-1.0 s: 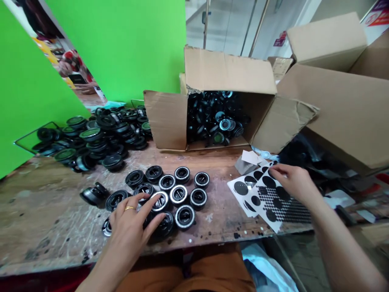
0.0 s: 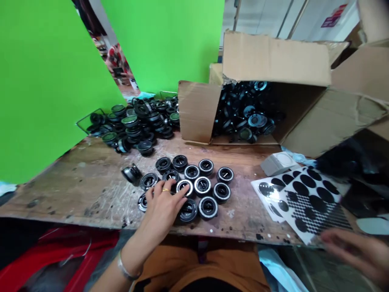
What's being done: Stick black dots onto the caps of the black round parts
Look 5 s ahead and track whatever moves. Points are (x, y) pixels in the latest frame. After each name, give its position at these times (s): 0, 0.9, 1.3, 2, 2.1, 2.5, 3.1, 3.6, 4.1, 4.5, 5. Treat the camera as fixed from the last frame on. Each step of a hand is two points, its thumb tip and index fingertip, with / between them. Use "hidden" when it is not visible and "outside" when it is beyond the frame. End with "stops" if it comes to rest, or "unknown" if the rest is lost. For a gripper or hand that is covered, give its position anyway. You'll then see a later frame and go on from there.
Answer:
thin silver ring: hidden (232, 172) (188, 209) (187, 215) (187, 213) stops
thin silver ring: hidden hidden hidden hidden hidden hidden hidden (280, 158) (196, 192) (165, 210) (167, 210)
small white paper square: hidden hidden hidden hidden (270, 166) (278, 160) (332, 237) hidden hidden hidden hidden
left hand: (181, 196)/(187, 188) (149, 227)/(154, 214) (164, 239)/(170, 219) (174, 242)/(180, 221) (173, 241)/(181, 221) (175, 228)/(181, 214) (171, 214)/(168, 211) (153, 218)/(156, 213) (151, 225)/(157, 214) (152, 228)/(155, 213) (155, 230)/(157, 213)
right hand: (317, 227)/(318, 225) (233, 171)/(234, 169) (187, 201)/(186, 203) (198, 216)/(190, 213) (197, 218)/(189, 213) (267, 162)/(273, 156) (327, 239)/(322, 229) (279, 166)/(283, 168) (200, 190)/(201, 191) (167, 199)/(165, 203) (169, 215)/(166, 199)

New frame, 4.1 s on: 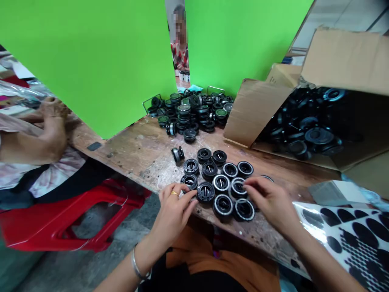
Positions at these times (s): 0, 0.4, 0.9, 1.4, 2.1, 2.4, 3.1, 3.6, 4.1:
thin silver ring: (239, 187) (204, 192) stops
thin silver ring: hidden hidden hidden hidden hidden hidden hidden (245, 167) (208, 168)
small white paper square: hidden hidden hidden (336, 191) (361, 187) outside hidden hidden hidden
left hand: (193, 200)/(198, 193) (193, 203)/(197, 192) (195, 205)/(198, 192) (194, 207)/(200, 194) (215, 199)/(212, 195) (229, 195)/(229, 191) (200, 178)/(199, 179) (199, 179)/(202, 171) (203, 178)/(204, 170)
right hand: (248, 186)/(246, 187) (210, 183)/(206, 186) (207, 198)/(206, 183) (212, 199)/(207, 191) (344, 186)/(354, 182) outside/(385, 240) (333, 193)/(344, 196) (255, 165)/(254, 166) (214, 163)/(210, 165)

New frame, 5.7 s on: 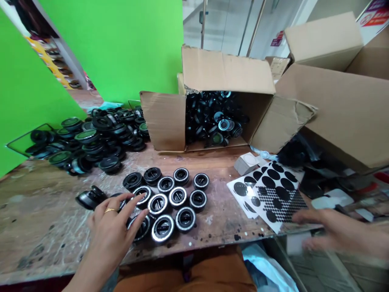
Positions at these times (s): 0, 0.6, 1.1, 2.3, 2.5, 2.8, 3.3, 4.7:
thin silver ring: hidden hidden (187, 165) (151, 178) stops
left hand: (143, 208)/(143, 196) (133, 213)/(133, 201) (136, 204)/(137, 192) (144, 192)/(145, 183) (137, 193)/(136, 180) (141, 200)/(140, 203) (152, 206)/(152, 205) (118, 204)/(121, 192)
right hand: (298, 227)/(296, 217) (246, 164)/(248, 165) (188, 163)/(192, 164) (159, 171)/(160, 173) (204, 164)/(204, 165) (247, 163)/(251, 156) unknown

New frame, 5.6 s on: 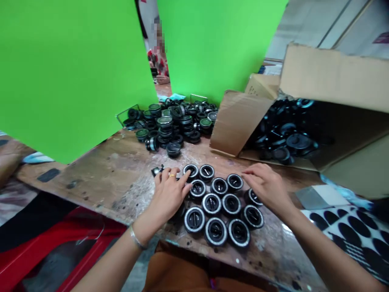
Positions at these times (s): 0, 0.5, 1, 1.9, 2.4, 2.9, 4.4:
thin silver ring: hidden hidden hidden (262, 182) (176, 188) (175, 189) hidden
small white paper square: (331, 195) (333, 190) outside hidden hidden hidden hidden
left hand: (189, 185)/(189, 173) (198, 179)/(197, 169) (207, 188)/(207, 175) (165, 206)/(165, 193) (165, 208)/(167, 193) (169, 210)/(168, 194) (209, 202)/(205, 180)
right hand: (244, 174)/(242, 175) (324, 194)/(332, 188) outside (269, 182)/(270, 182) (180, 180)/(179, 183) (184, 185)/(181, 187) (339, 210)/(347, 214)

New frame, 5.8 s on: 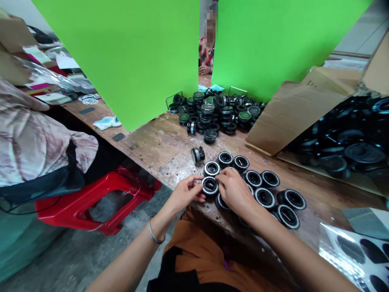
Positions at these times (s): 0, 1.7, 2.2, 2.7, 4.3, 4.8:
thin silver ring: (210, 185) (218, 179) stops
left hand: (206, 185)/(205, 180) (322, 242)/(324, 225) unknown
right hand: (220, 182)/(213, 183) outside outside outside unknown

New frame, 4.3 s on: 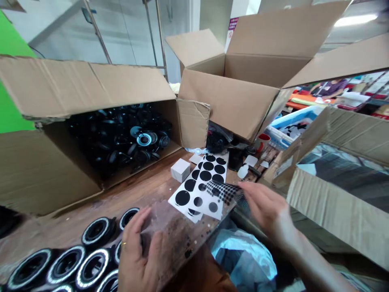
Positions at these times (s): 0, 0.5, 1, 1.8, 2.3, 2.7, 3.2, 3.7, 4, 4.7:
white sheet of black dots: (210, 185) (210, 185) (210, 185) (208, 194) (199, 208) stops
black ring sticker: hidden hidden hidden hidden hidden hidden hidden hidden (198, 190) (197, 219)
left hand: (156, 234)/(150, 212) (208, 237)/(211, 217) (201, 252)/(201, 221) (171, 276)/(167, 244) (190, 232)/(187, 213) (194, 227)/(187, 205) (199, 225)/(185, 202) (200, 225)/(186, 202) (200, 225)/(186, 202) (198, 238)/(184, 214)

